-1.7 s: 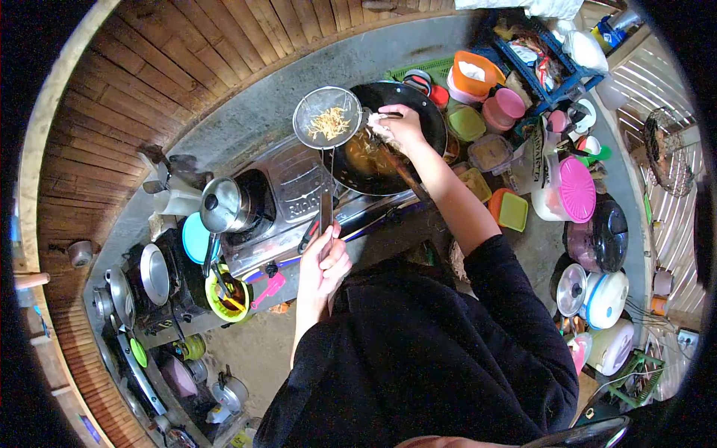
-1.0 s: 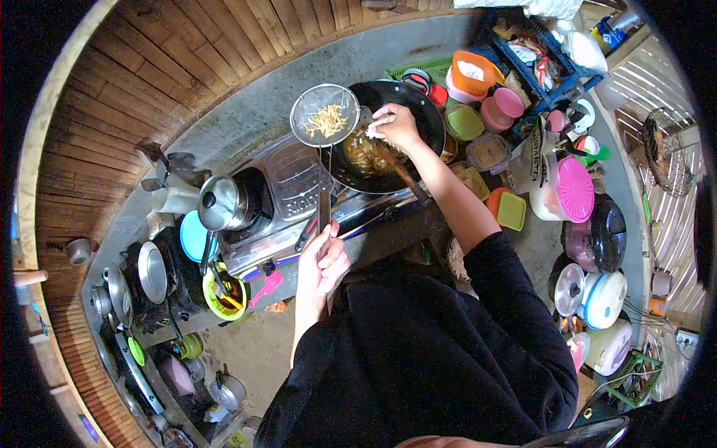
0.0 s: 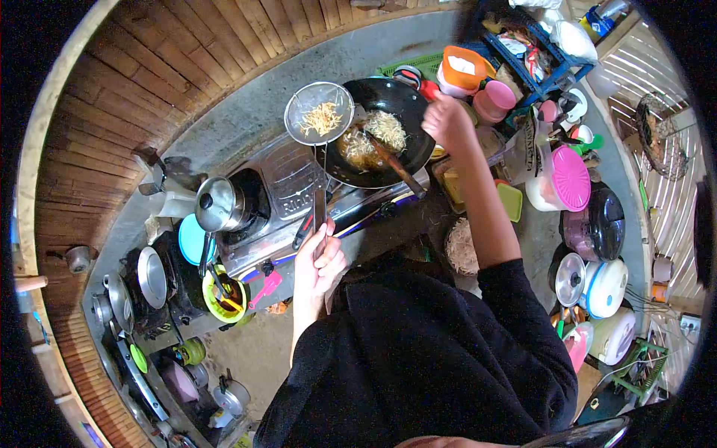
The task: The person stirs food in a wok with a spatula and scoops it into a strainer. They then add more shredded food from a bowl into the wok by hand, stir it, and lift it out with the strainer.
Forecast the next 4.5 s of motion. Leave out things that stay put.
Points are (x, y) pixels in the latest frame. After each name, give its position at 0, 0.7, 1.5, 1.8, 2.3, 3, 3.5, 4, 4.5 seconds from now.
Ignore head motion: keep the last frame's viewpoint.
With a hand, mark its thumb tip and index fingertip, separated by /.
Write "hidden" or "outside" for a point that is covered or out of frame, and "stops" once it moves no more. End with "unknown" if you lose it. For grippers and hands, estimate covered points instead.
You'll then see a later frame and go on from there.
metal mesh strainer: (319, 133) (367, 129) (340, 138) (323, 143) (309, 141) (316, 138) (317, 142) (298, 153) (294, 153)
wooden-handled slotted spatula: (388, 156) (388, 156) (388, 156) (389, 154) (394, 149) (428, 133) (427, 142) (402, 170) (404, 188)
golden fried food shreds: (320, 119) (374, 116) (343, 123) (325, 128) (310, 127) (317, 123) (315, 127) (299, 137) (298, 136)
handful of pale shredded food: (378, 134) (378, 134) (378, 134) (378, 134) (373, 142) (368, 148) (368, 148) (355, 157) (334, 163)
left hand: (321, 223)/(329, 228) (341, 210)/(350, 212) (327, 221)/(337, 223) (319, 226)/(329, 230) (317, 224)/(324, 228) (323, 217)/(333, 220) (320, 223)/(329, 228) (294, 240)/(301, 247) (284, 238)/(289, 244)
right hand: (437, 90)/(442, 106) (485, 221)/(482, 229) (438, 190)/(453, 187) (416, 181)/(428, 170) (423, 160)/(434, 159) (455, 165)/(462, 156) (452, 177)/(462, 168) (424, 201)/(436, 191) (424, 238)/(435, 231)

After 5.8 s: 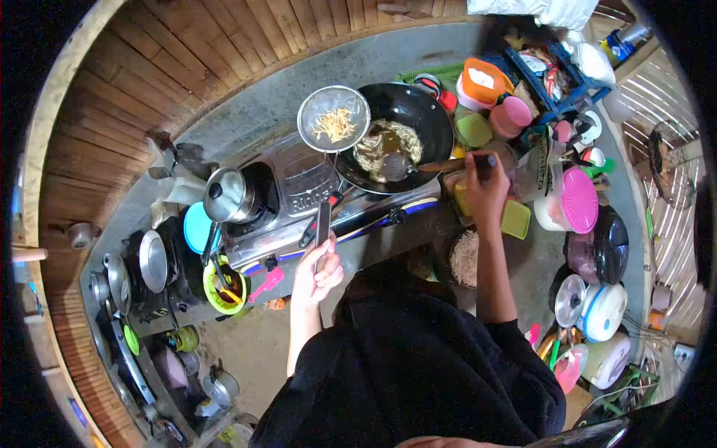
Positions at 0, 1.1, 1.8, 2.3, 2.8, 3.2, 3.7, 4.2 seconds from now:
metal mesh strainer: (332, 139) (346, 112) (355, 122) (369, 140) (380, 149) (373, 133) (378, 139) (392, 142)
wooden-handled slotted spatula: (437, 166) (443, 167) (462, 141) (445, 165) (442, 163) (430, 168) stops
golden fried food shreds: (334, 124) (350, 95) (359, 105) (376, 126) (387, 137) (374, 118) (381, 126) (397, 129)
handful of pale shredded food: (387, 148) (404, 143) (402, 144) (399, 153) (405, 153) (396, 150) (397, 154) (394, 157)
left hand: (325, 238)/(329, 248) (329, 226)/(334, 235) (340, 232)/(346, 241) (351, 230)/(355, 238) (366, 225)/(369, 232) (368, 221)/(384, 215) (365, 218)/(373, 228) (364, 220)/(366, 232)
right hand: (463, 154)/(467, 155) (463, 156)/(470, 161) (469, 146)/(477, 141) (465, 156)/(472, 158) (461, 155)/(469, 156) (456, 169)/(464, 167) (461, 177)/(468, 174) (459, 174)/(466, 171)

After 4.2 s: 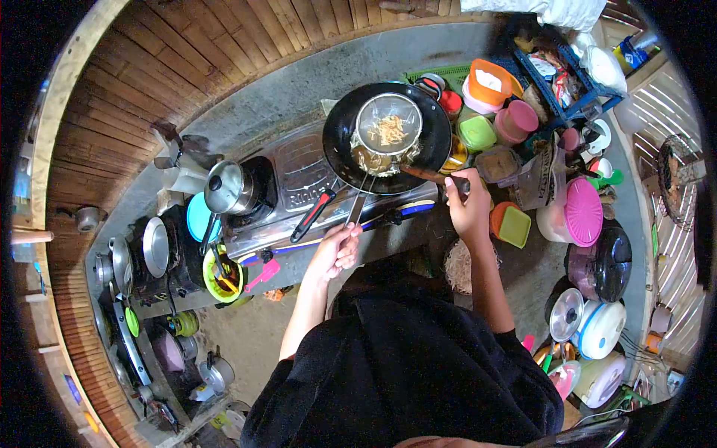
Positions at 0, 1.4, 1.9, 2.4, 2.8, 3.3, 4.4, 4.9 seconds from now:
metal mesh strainer: (382, 143) (303, 122) (301, 119) (296, 119) (303, 118) (296, 124) (302, 122) (303, 115)
wooden-handled slotted spatula: (419, 172) (387, 160) (408, 141) (378, 141) (382, 182) (398, 166) (388, 174) (381, 170)
golden fried food shreds: (388, 130) (306, 109) (302, 105) (297, 105) (304, 103) (298, 110) (304, 108) (307, 100)
handful of pale shredded food: (383, 158) (348, 141) (334, 140) (336, 144) (321, 139) (329, 142) (349, 140) (364, 138)
left hand: (350, 220)/(352, 232) (285, 203)/(298, 203) (281, 200)/(294, 199) (277, 199)/(290, 197) (282, 196)/(296, 193) (277, 204)/(290, 203) (279, 202)/(292, 200) (279, 195)/(293, 191)
right hand: (450, 178)/(457, 176) (414, 164)/(418, 163) (423, 159)/(431, 149) (408, 158)/(414, 147) (406, 215)/(412, 199) (410, 192)/(417, 177) (424, 177)/(424, 181) (431, 185)/(432, 185)

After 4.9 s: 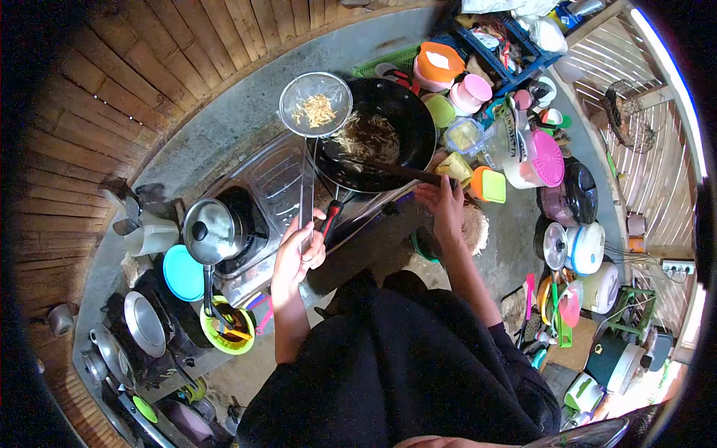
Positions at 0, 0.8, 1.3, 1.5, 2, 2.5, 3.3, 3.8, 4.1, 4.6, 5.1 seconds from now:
metal mesh strainer: (314, 127) (330, 121) (319, 116) (320, 118) (331, 111) (336, 118) (332, 131) (328, 131) (330, 132) (321, 140) (321, 140)
wooden-handled slotted spatula: (390, 168) (451, 134) (425, 149) (419, 143) (456, 132) (426, 154) (451, 172) (446, 165) (445, 167) (435, 159) (400, 144)
golden fried food shreds: (315, 110) (330, 104) (318, 99) (320, 101) (332, 94) (338, 100) (336, 114) (330, 114) (332, 115) (322, 122) (321, 122)
handful of pale shredded food: (367, 140) (384, 140) (383, 133) (377, 133) (392, 139) (375, 144) (369, 149) stops
left hand: (309, 221)/(322, 213) (328, 219)/(340, 210) (328, 221)/(338, 210) (330, 219)/(339, 209) (331, 217)/(344, 206) (329, 227)/(342, 216) (321, 234)/(336, 227) (318, 231)/(332, 224) (320, 232)/(334, 226) (317, 240)/(330, 233) (319, 240)/(332, 233)
right hand: (446, 172)/(441, 171) (460, 132)/(470, 126) (454, 138)/(455, 137) (443, 148)/(442, 142) (471, 142)/(477, 129) (458, 157)/(458, 151) (473, 193)/(478, 183) (470, 186)/(477, 177) (466, 186)/(473, 176) (458, 164)/(463, 159) (424, 157)/(429, 145)

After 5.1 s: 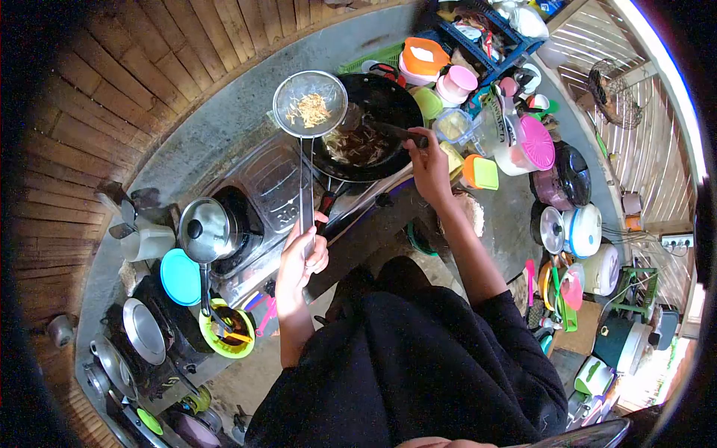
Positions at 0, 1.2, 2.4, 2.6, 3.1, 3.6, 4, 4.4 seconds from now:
metal mesh strainer: (309, 127) (301, 112) (325, 100) (327, 98) (330, 102) (326, 108) (317, 119) (314, 126)
wooden-handled slotted spatula: (387, 129) (401, 136) (414, 93) (424, 98) (403, 123) (421, 138) (402, 133) (400, 117)
golden fried food shreds: (309, 110) (300, 96) (322, 84) (325, 83) (331, 86) (326, 91) (318, 101) (315, 110)
handful of pale shredded food: (356, 141) (352, 126) (374, 114) (374, 114) (364, 121) (365, 129) (356, 138) (357, 138)
left hand: (312, 225)/(324, 217) (314, 213)/(326, 203) (346, 199)/(355, 189) (347, 198)/(356, 188) (345, 204)/(356, 194) (332, 211)/(345, 201) (319, 225)/(333, 215) (315, 227)/(328, 219)
right hand: (411, 139)/(415, 128) (437, 133)/(439, 127) (442, 98)/(446, 85) (450, 95)/(454, 84) (435, 117)/(437, 109) (456, 125)/(459, 119) (435, 132)/(439, 130) (433, 121)/(437, 119)

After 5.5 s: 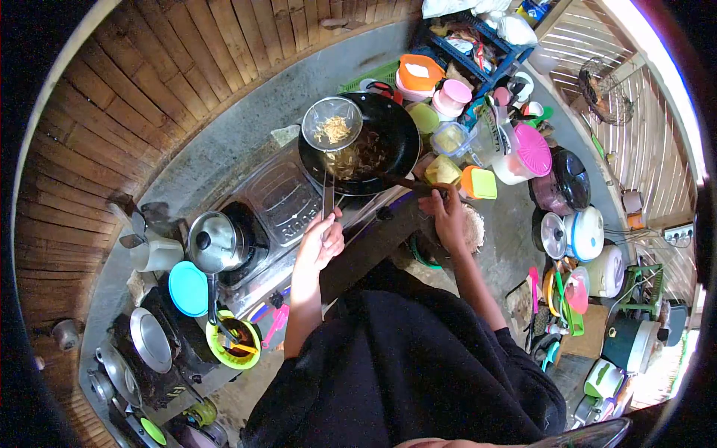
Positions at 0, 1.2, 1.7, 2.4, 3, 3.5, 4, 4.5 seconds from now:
metal mesh strainer: (332, 141) (384, 139) (408, 128) (403, 142) (403, 143) (395, 145) (391, 144) (390, 140)
wooden-handled slotted spatula: (398, 180) (367, 170) stops
golden fried food shreds: (333, 129) (383, 124) (403, 117) (392, 135) (395, 132) (385, 136) (391, 132) (382, 129)
left hand: (329, 211)/(339, 212) (395, 230)/(402, 229) (367, 220)/(377, 223) (349, 213)/(359, 212) (350, 219)/(359, 217) (348, 224)/(358, 222) (349, 222)/(358, 220) (351, 216)/(361, 215)
right hand: (435, 189)/(435, 184) (389, 209)/(382, 214) (430, 186)/(426, 190) (434, 191)/(427, 197) (431, 188)/(423, 193) (427, 190)/(419, 196) (425, 189)/(419, 195) (422, 187)/(416, 189)

